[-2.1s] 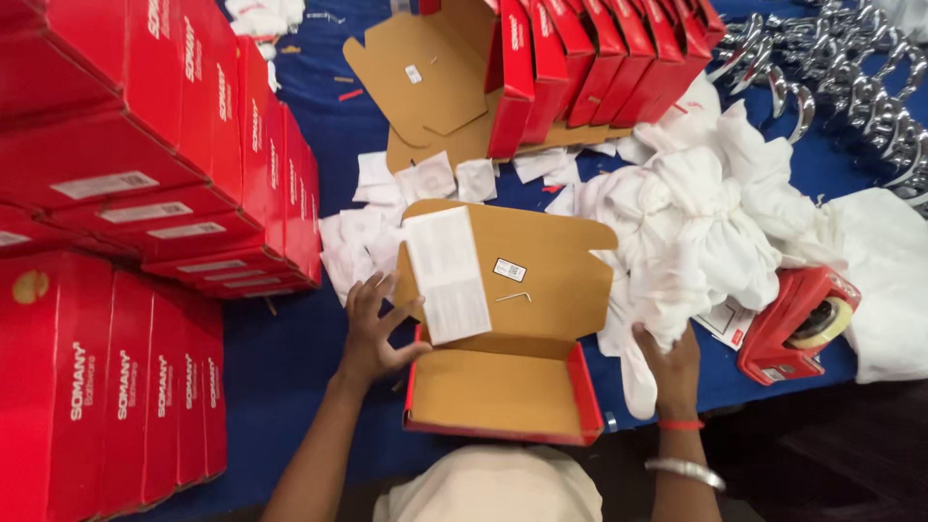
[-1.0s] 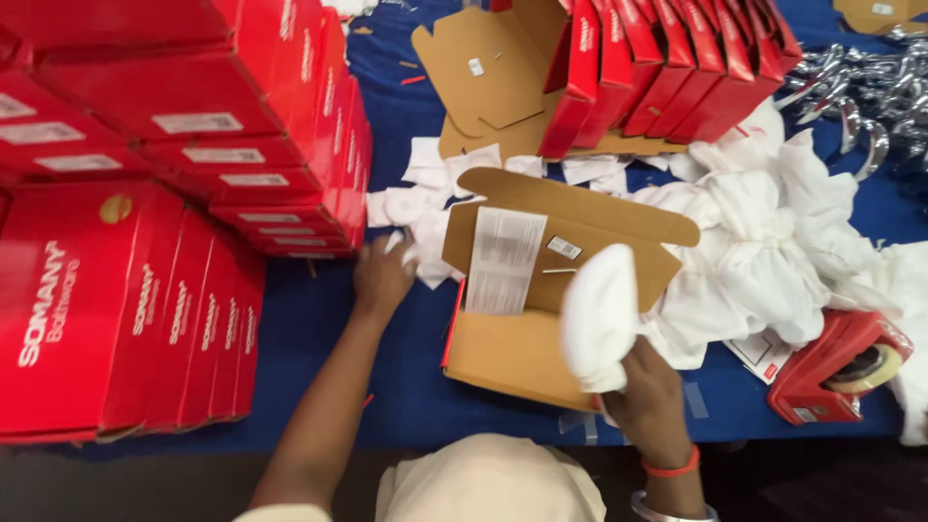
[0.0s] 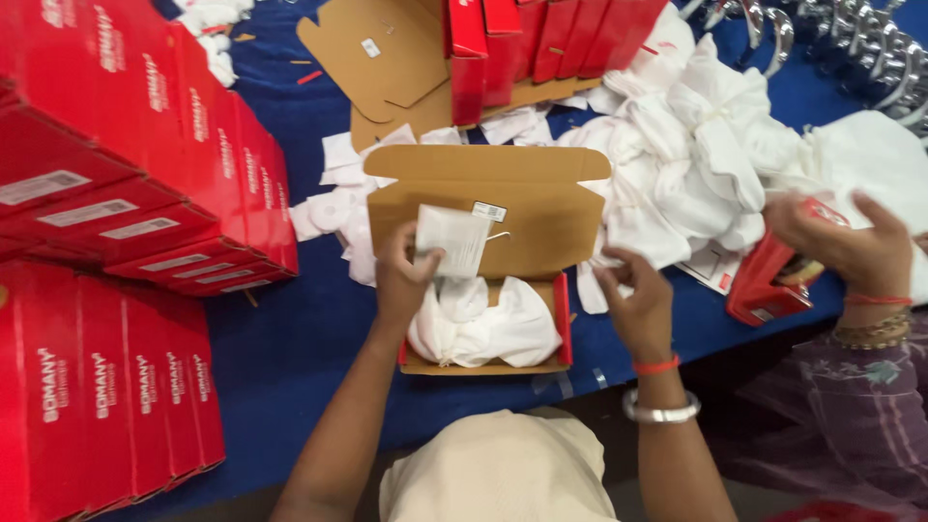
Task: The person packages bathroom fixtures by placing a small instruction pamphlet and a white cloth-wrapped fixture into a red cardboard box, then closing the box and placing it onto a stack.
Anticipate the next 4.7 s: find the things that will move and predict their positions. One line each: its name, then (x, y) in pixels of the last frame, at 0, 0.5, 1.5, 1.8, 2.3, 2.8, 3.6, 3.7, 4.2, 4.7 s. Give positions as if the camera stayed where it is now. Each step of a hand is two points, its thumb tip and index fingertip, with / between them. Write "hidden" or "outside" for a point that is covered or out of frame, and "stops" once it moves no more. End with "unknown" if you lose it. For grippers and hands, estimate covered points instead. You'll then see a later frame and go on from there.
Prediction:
red cardboard box: (486, 268) (486, 268) (479, 309) (473, 268) (479, 259) (494, 256) (462, 294) (465, 297) (507, 274) (520, 285)
instruction pamphlet: (451, 241) (475, 323) hidden hidden hidden hidden hidden hidden hidden hidden
left hand: (446, 262)/(427, 234) (407, 283)/(399, 274) (393, 323)/(390, 317) (384, 258)/(372, 247) (390, 275)/(381, 243) (453, 286)/(492, 245) (446, 334)/(478, 293) (449, 334)/(481, 292) (486, 325)/(500, 295) (515, 316)/(495, 281)
right hand: (595, 275)/(606, 260) (570, 222)/(602, 180) (586, 326)/(587, 295) (572, 259)/(578, 230) (568, 275)/(577, 240) (608, 269)/(618, 250) (779, 301)/(764, 301) (770, 304)/(755, 304) (674, 307)/(656, 310) (520, 305)/(520, 328)

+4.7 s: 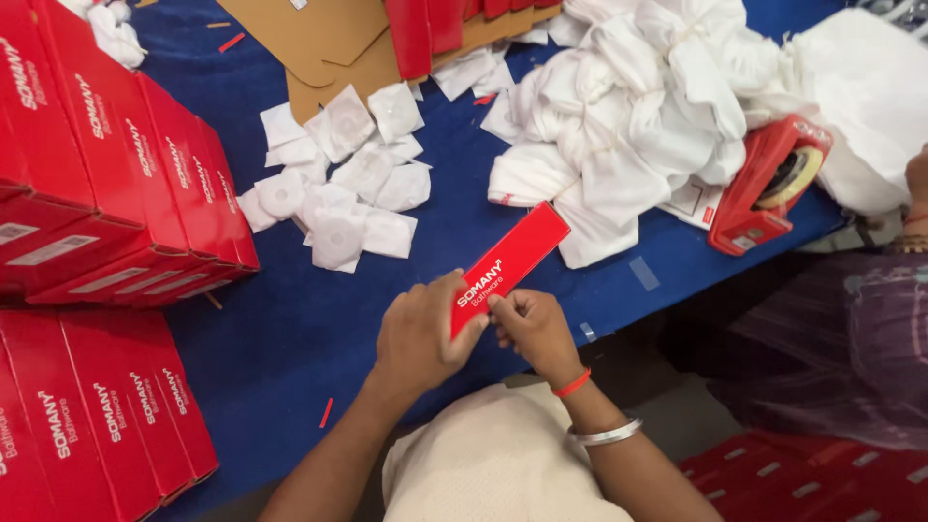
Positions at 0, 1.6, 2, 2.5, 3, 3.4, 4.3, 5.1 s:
red cardboard box: (496, 273) outside hidden hidden hidden hidden outside outside
red cardboard box: (406, 35) (406, 35) (406, 35) outside (343, 124) (418, 276) (354, 297) (354, 297)
instruction pamphlet: hidden hidden (689, 214) (689, 214) (669, 207) (686, 213) (472, 295) (419, 325)
small white packet: hidden hidden hidden hidden hidden hidden (311, 236) (329, 333)
left hand: (486, 317)/(461, 281) outside (339, 212)/(328, 194) outside/(301, 6) (390, 315)/(381, 305) (411, 346)/(400, 312) (337, 251)/(309, 227) (345, 332)/(332, 306)
right hand: (494, 298)/(497, 322) (468, 314)/(469, 305) (637, 258)/(646, 248) (635, 294)/(637, 288) (665, 222)/(662, 226) (666, 234)/(676, 240) (461, 367)/(461, 341) (546, 205)/(559, 180)

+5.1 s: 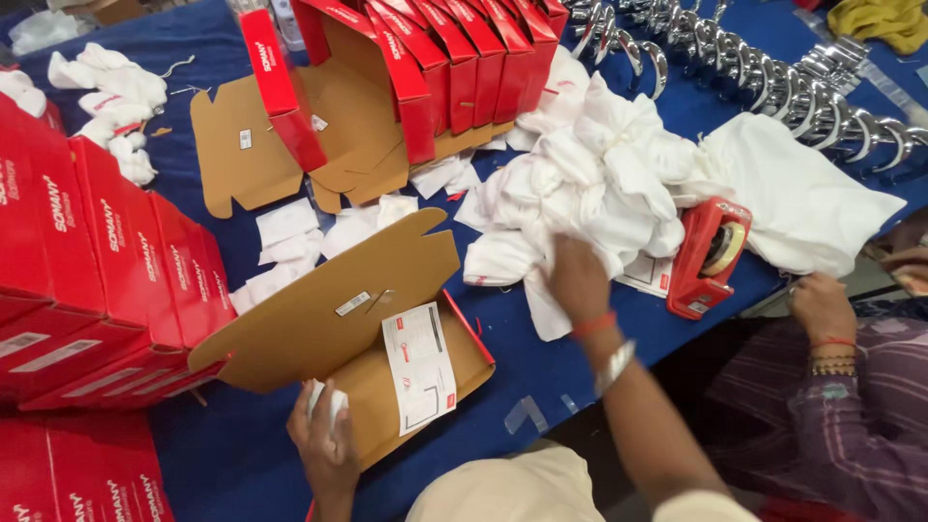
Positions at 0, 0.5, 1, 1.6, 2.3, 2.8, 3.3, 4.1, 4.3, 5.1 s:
red cardboard box: (377, 348) (377, 348) (377, 348) (377, 348) (393, 425) (396, 354) (390, 349) (406, 344) (435, 339) (431, 348)
white cloth-wrapped fixture: hidden (650, 159) (389, 338) (411, 369) hidden hidden hidden hidden hidden hidden
small white packet: (328, 406) (338, 398) (322, 394) (339, 369) hidden hidden hidden hidden hidden hidden
left hand: (344, 403)/(330, 379) (359, 397)/(348, 368) (335, 400)/(311, 375) (358, 377)/(341, 349) (355, 474)/(332, 429) (309, 382)/(291, 370) (309, 389)/(296, 355) (357, 403)/(371, 351) (379, 398)/(406, 342) (384, 402)/(413, 346)
right hand: (524, 266)/(533, 243) (603, 175)/(623, 154) (451, 363)/(437, 346) (473, 303)/(486, 277) (493, 412)/(478, 374) (495, 311)/(494, 284) (497, 323)/(491, 285) (478, 343)/(447, 307) (484, 339)/(463, 321) (725, 284)/(706, 288)

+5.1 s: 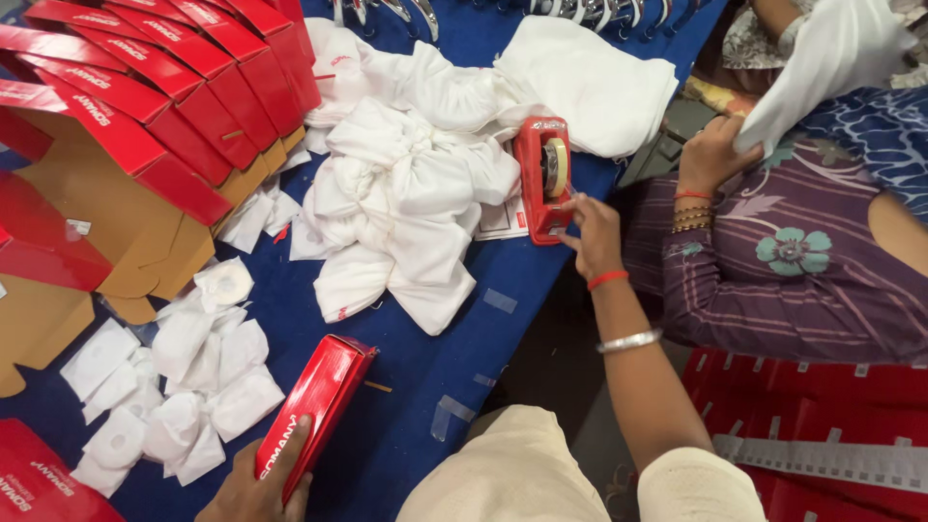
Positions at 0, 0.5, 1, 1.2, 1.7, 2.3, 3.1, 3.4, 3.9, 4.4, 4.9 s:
red cardboard box: (312, 418) (317, 412) (335, 406) (331, 396) (346, 372) (349, 397) outside outside hidden hidden hidden
red cardboard box: (41, 239) (41, 239) (41, 239) (41, 239) (41, 239) (41, 239) (41, 239) (41, 239) (41, 239) (41, 239) (9, 213)
left hand: (307, 481)/(306, 414) (315, 479)/(310, 412) (349, 444)/(347, 431) (352, 444)/(350, 428) (357, 367)/(323, 369) (334, 420)/(334, 355) outside outside (212, 382)/(151, 374) (235, 426)/(186, 418) outside
right hand: (580, 198)/(566, 210) (550, 225)/(551, 210) (376, 398)/(381, 420) (365, 393)/(378, 413) (373, 374)/(387, 397) (375, 381)/(374, 372) (321, 508)/(319, 498) (335, 480)/(331, 468) (430, 374)/(420, 351) (491, 209)/(488, 208) (501, 245)/(506, 247)

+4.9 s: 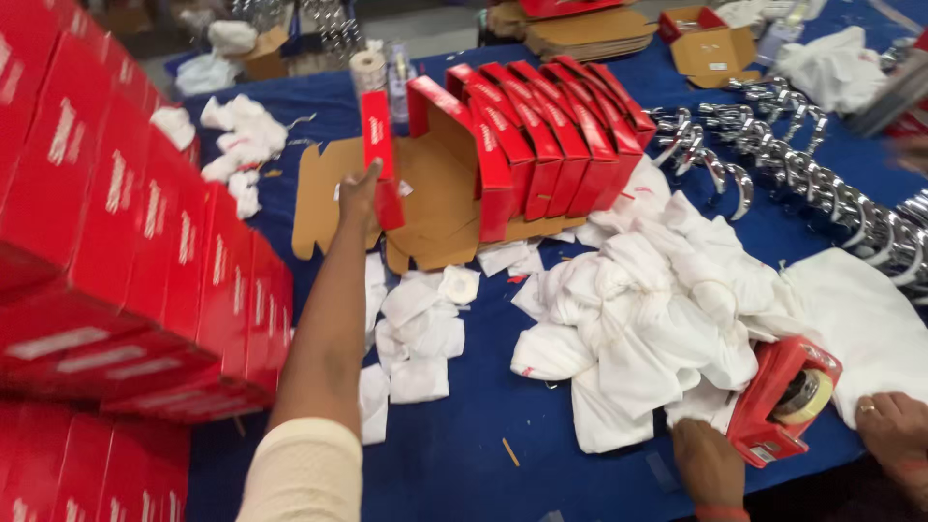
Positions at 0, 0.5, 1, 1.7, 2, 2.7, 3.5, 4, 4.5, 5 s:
red cardboard box: (380, 162) (497, 351) (437, 387) (433, 409) (433, 409) (433, 409) (433, 409) (432, 415) (441, 491) (437, 444)
instruction pamphlet: (700, 407) (823, 504) (524, 468) (458, 446) (458, 446) (458, 446) (458, 446) (458, 446) hidden hidden
white cloth-wrapped fixture: hidden hidden hidden hidden (655, 339) (599, 374) (455, 444) (439, 460) hidden hidden
small white packet: hidden hidden hidden (319, 412) (339, 407) (297, 473) (406, 444) hidden hidden hidden
left hand: (392, 156)/(372, 159) (448, 430)/(455, 421) (422, 462)/(400, 388) (326, 410)/(315, 389) (342, 414)/(330, 391) (311, 489)/(295, 462) (437, 482)/(423, 437) (321, 407)/(297, 388) outside/(356, 506) (347, 455)/(329, 443)
right hand: (679, 428)/(683, 433) (685, 499)/(686, 478) (549, 505)/(539, 488) (524, 447)/(523, 435) (607, 345)/(622, 319) (625, 399)/(644, 385) (457, 476)/(439, 435) (512, 348)/(529, 332) outside/(525, 476) (537, 421)/(536, 389)

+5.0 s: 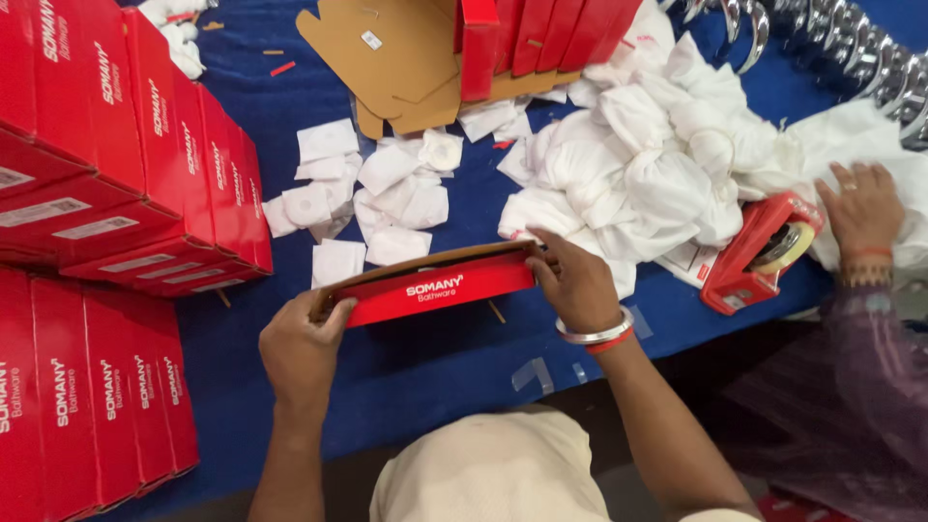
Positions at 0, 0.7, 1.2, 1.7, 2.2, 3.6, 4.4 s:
red cardboard box: (435, 286) (436, 300) (450, 283) (441, 288) (439, 286) (519, 273) (433, 316)
left hand: (347, 300)/(329, 290) (365, 352)/(353, 317) (416, 329)/(449, 281) (406, 333)/(439, 284) (402, 333)/(437, 286) (486, 324)/(478, 304) (406, 354)/(423, 290)
right hand: (532, 262)/(531, 231) (534, 299)/(527, 282) (774, 285)/(758, 286) (745, 287)/(728, 287) (736, 304)/(731, 296) (505, 306)/(501, 332) (447, 305)/(439, 303)

